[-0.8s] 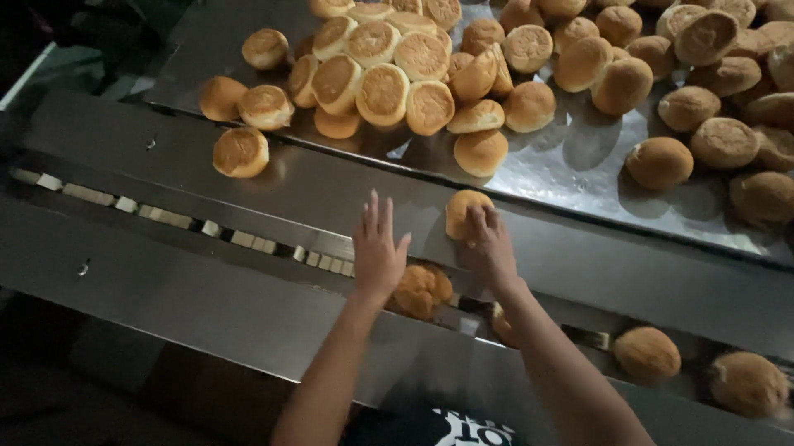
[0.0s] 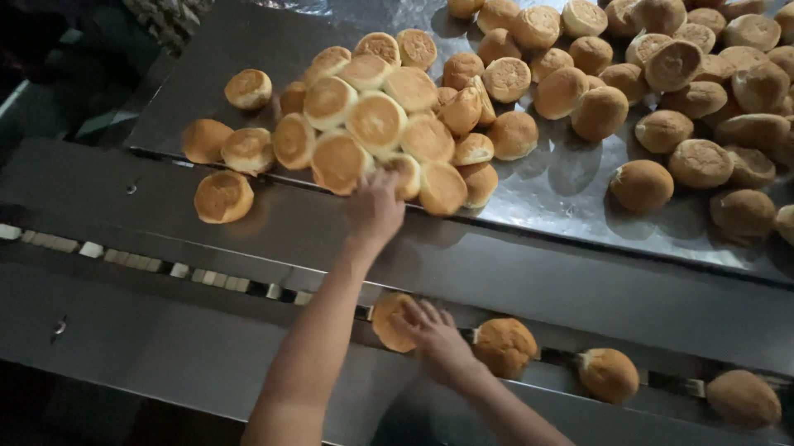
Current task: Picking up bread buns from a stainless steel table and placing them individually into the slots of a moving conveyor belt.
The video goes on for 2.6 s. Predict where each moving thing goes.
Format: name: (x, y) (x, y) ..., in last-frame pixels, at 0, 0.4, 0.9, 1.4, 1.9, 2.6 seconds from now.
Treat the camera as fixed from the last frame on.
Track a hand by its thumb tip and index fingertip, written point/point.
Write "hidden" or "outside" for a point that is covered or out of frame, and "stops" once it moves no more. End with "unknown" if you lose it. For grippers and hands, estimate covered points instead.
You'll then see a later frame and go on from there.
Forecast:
round golden bun: (395, 322) (774, 445) stops
cluster of joined buns: (368, 128) (389, 221) (425, 204) (476, 208) (414, 172) (430, 256)
round browned bun: (442, 188) (485, 275) (600, 275) (617, 283) (617, 283) (618, 293)
golden bun with pale edge: hidden hidden (514, 214) (610, 203) (518, 346) (577, 362)
round golden bun: hidden hidden (448, 218) (476, 174) (365, 129) (402, 347)
left hand: (396, 202)/(397, 176) (426, 286)/(435, 273) (427, 215)/(429, 207) (446, 170)/(449, 161) (345, 137)/(334, 139) (377, 339)/(377, 339)
right hand: (421, 348)/(395, 316) (484, 287)/(489, 262) (603, 281)/(636, 279) (602, 207)/(633, 176) (504, 333)/(513, 331) (593, 304)/(609, 278)

